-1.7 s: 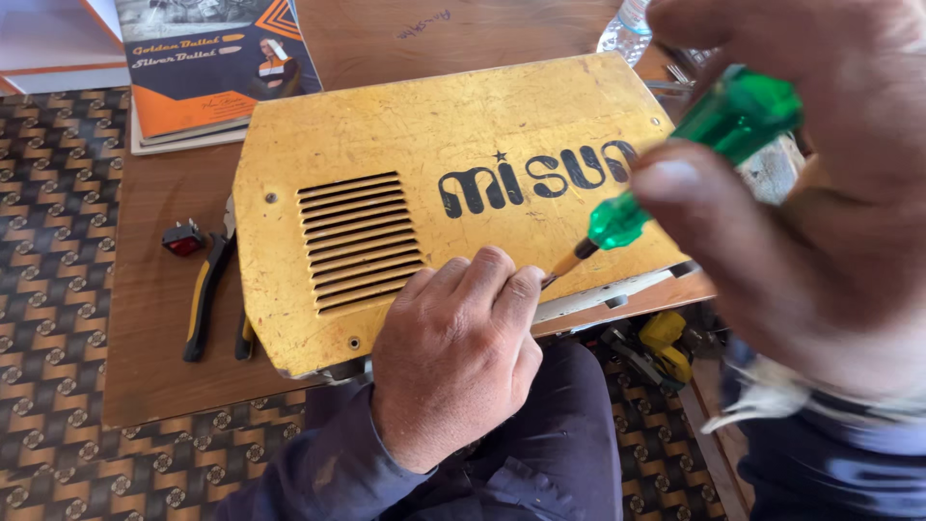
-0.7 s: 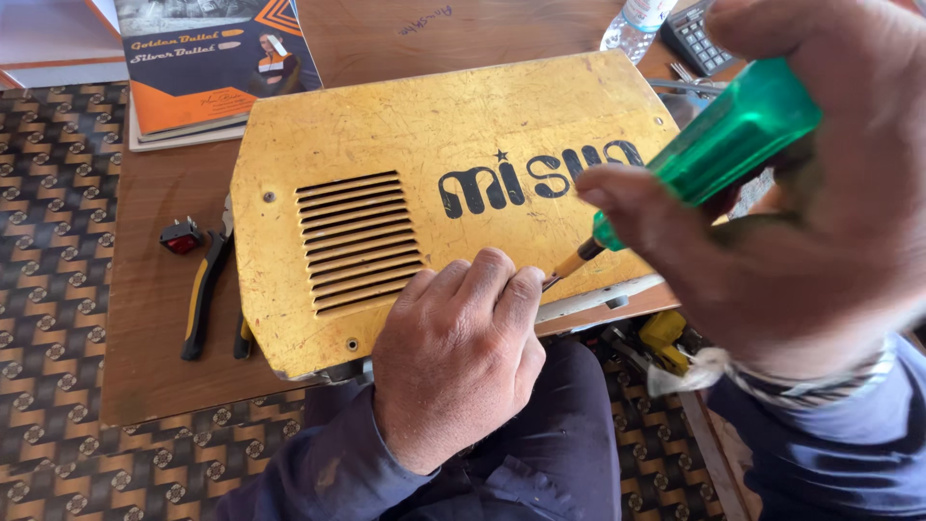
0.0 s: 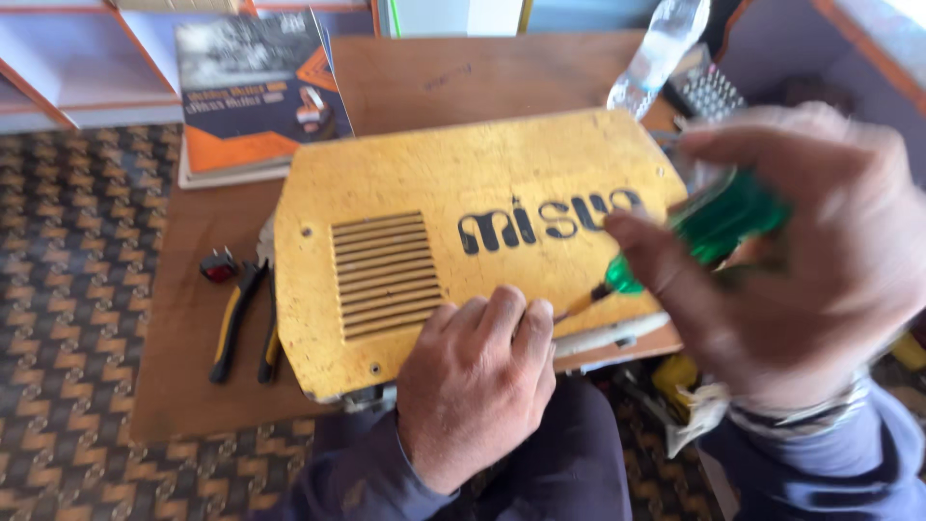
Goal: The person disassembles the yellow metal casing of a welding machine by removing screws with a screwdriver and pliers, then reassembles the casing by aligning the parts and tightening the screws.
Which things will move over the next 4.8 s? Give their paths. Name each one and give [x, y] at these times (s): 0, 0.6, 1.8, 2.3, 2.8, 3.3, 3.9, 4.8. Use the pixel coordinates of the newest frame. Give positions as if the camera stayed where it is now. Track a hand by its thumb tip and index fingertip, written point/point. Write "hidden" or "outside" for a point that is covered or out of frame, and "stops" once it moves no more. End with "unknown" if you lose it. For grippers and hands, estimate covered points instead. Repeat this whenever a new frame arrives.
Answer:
yellow welding machine: [477, 246] [482, 248] [493, 244] [489, 240] [488, 244] [488, 243] [487, 239] [505, 259]
green-handled screwdriver: [680, 239] [646, 224] [660, 229] [662, 232] [648, 221] [668, 243] [660, 236] [638, 199]
left hand: [549, 352]/[539, 306] [557, 353]/[532, 335] [555, 348]/[541, 322] [557, 347]/[544, 324] [558, 347]/[544, 323] [556, 344]/[542, 324] [559, 346]/[542, 322] [545, 348]/[534, 321]
right hand: [618, 222]/[717, 116] [617, 245]/[650, 115] [578, 246]/[695, 87] [619, 244]/[688, 110] [605, 248]/[692, 118] [594, 242]/[679, 129] [606, 255]/[678, 125] [622, 189]/[626, 175]

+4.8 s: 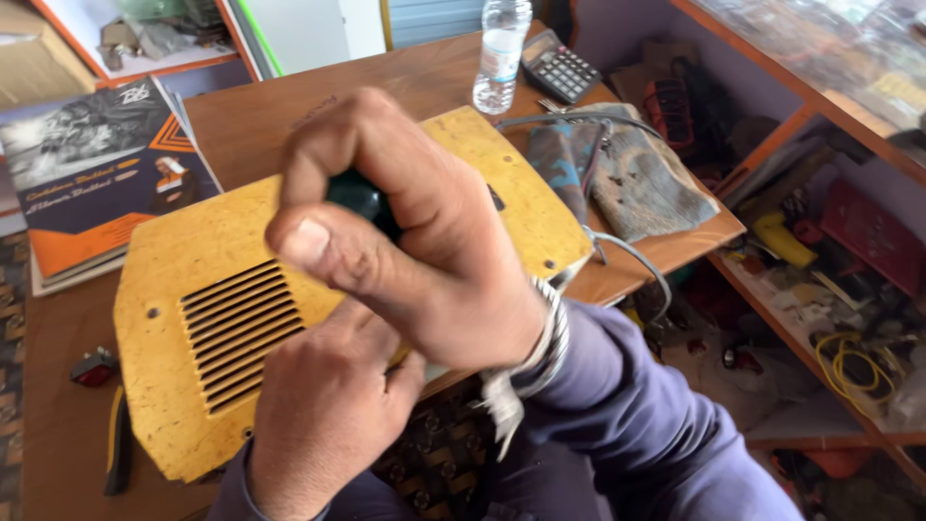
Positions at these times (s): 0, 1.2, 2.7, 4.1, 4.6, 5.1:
yellow welding machine: [340, 282] [275, 298] [235, 321] stops
green-handled screwdriver: [359, 205] hidden [213, 412] [78, 455] outside [44, 391]
left hand: [420, 353]/[402, 331] outside [202, 480]/[173, 466] [206, 469]/[181, 458] [186, 479]/[174, 456] [187, 482]/[179, 449]
right hand: [324, 203]/[350, 185] [578, 197]/[581, 196] [205, 468]/[202, 429] [132, 445]/[36, 414] [38, 433]/outside [52, 451]/outside

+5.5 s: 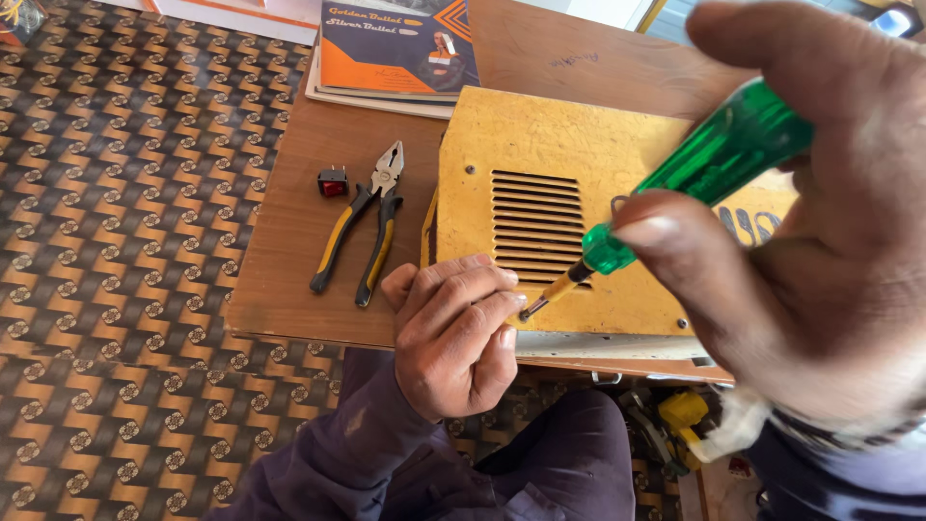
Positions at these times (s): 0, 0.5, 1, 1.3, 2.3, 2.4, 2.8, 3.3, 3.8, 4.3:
green-handled screwdriver: [677, 188] [687, 196] [689, 240] [696, 228] [695, 212] [694, 224] [708, 214] [681, 207] [695, 228] [686, 228]
right hand: [629, 233]/[765, 60] [645, 240]/[749, 66] [669, 266]/[728, 131] [658, 263]/[716, 121] [655, 241]/[743, 100] [661, 241]/[712, 134] [668, 227]/[754, 93] [653, 251]/[750, 100] [634, 229]/[756, 110] [664, 262]/[725, 129]

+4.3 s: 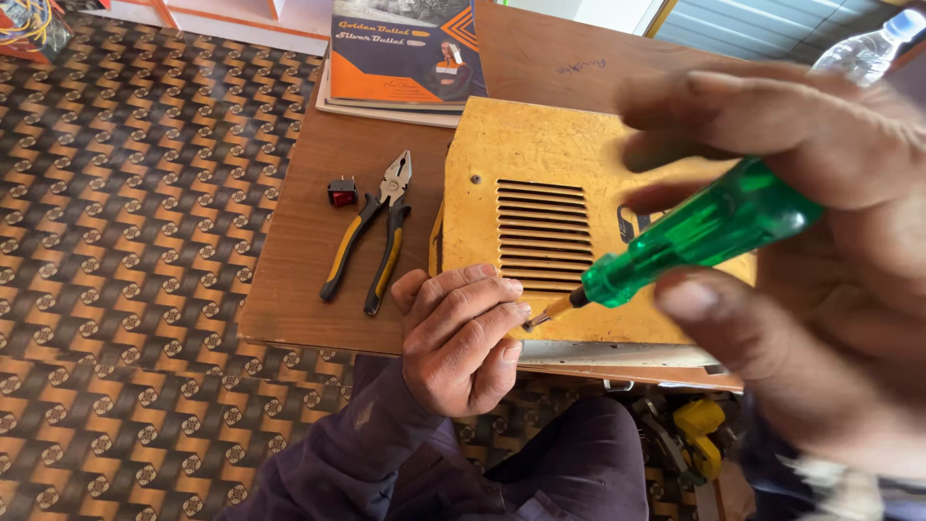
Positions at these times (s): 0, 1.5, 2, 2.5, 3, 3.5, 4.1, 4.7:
yellow welding machine: [619, 227] [624, 230] [656, 230] [666, 238] [675, 247] [613, 231] [671, 194] [682, 245]
green-handled screwdriver: [680, 236] [702, 279] [620, 212] [508, 203] outside [806, 172] outside outside
small metal screw: [527, 326] [531, 323] [579, 306] [549, 310] [531, 312] hidden hidden hidden
left hand: [514, 338]/[521, 304] [513, 335]/[520, 301] [516, 325]/[519, 294] [508, 331]/[504, 301] [490, 317]/[478, 267] [446, 128]/[481, 137] [487, 162]/[527, 78] [475, 264]/[471, 179]
right hand: [658, 270]/[717, 137] [630, 293]/[674, 164] [589, 225]/[676, 100] [525, 263]/[536, 216] [880, 151]/[910, 129] [772, 163]/[773, 194] [899, 187]/[918, 188] outside/[906, 293]

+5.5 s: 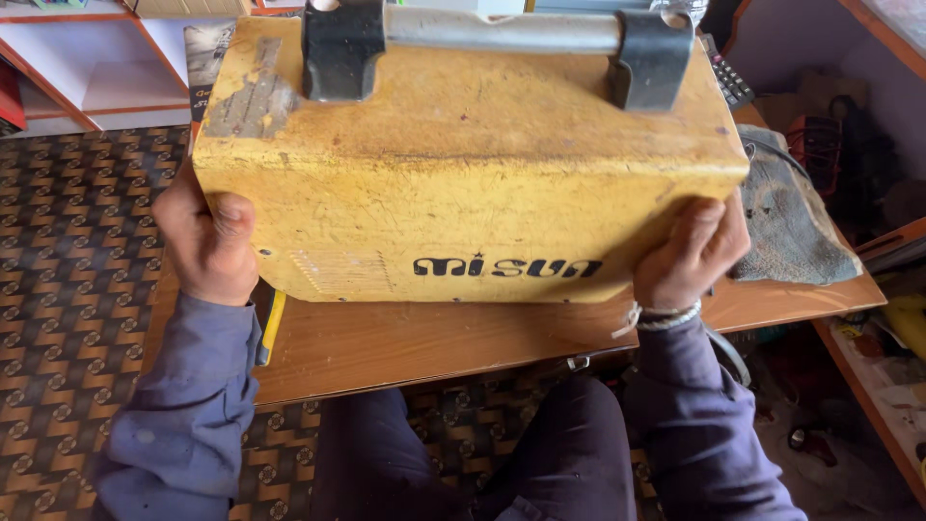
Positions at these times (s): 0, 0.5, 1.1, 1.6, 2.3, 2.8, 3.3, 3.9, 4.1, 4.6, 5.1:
yellow welding machine: [470, 166] [496, 246] [509, 314] [525, 327] [517, 268] [524, 255] [497, 260] [511, 231] [515, 245] [518, 252] [499, 244]
green-handled screwdriver: hidden hidden hidden hidden hidden [783, 404] [672, 420] [710, 263] [712, 278] [615, 372] [599, 364]
left hand: [233, 211]/[243, 151] [251, 323]/[254, 281] [296, 400]/[266, 373] [325, 415]/[282, 395] [305, 392]/[327, 349] [261, 329]/[267, 273] [325, 147]/[343, 125] [315, 206]/[305, 200] [316, 233]/[311, 199] [340, 234]/[350, 210] [361, 203]/[320, 214]
right hand: [717, 204]/[681, 198] [782, 314]/[770, 263] [786, 356]/[775, 309] [775, 368]/[776, 323] [728, 340]/[720, 294] [759, 378]/[758, 377] [633, 380]/[682, 379] [681, 250]/[701, 256] [681, 264]/[701, 265] [544, 404]/[600, 319] [544, 409]/[587, 309]

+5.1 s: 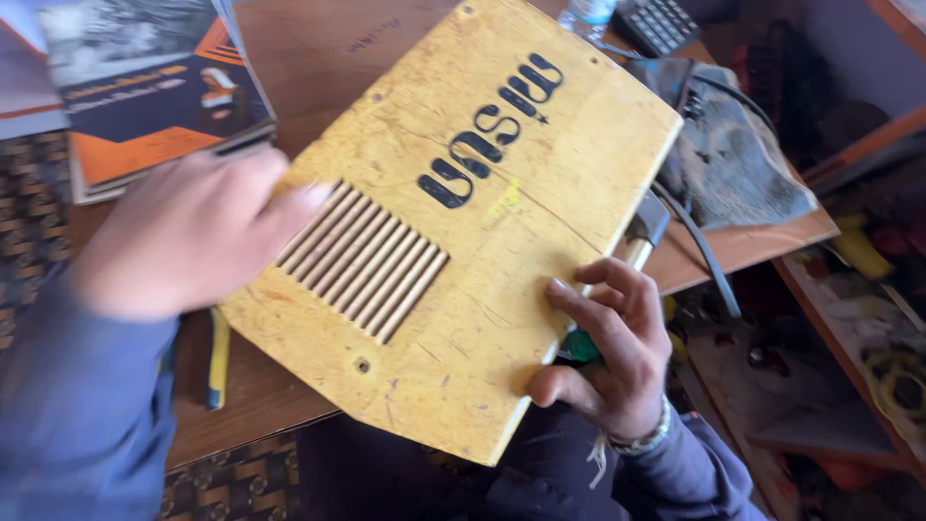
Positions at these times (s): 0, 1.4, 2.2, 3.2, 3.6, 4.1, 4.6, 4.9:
yellow welding machine: [463, 232] [489, 241] [442, 244] [435, 227] [438, 225] [444, 248] [459, 251] [455, 256]
green-handled screwdriver: [582, 346] [590, 368] [629, 345] [669, 191] [674, 198] hidden hidden hidden
small metal screw: hidden hidden hidden hidden hidden hidden [590, 26] [433, 45]
left hand: [301, 201]/[254, 217] [425, 117]/[391, 127] [386, 106]/[420, 70] [388, 104]/[420, 69] [388, 104]/[422, 67] [384, 112]/[418, 73] stops
right hand: [532, 402]/[563, 290] [557, 383]/[570, 312] [607, 339]/[607, 313] [683, 202]/[678, 180] [672, 195]/[671, 180] [704, 167]/[706, 158] [625, 14]/outside [437, 53]/[439, 46]

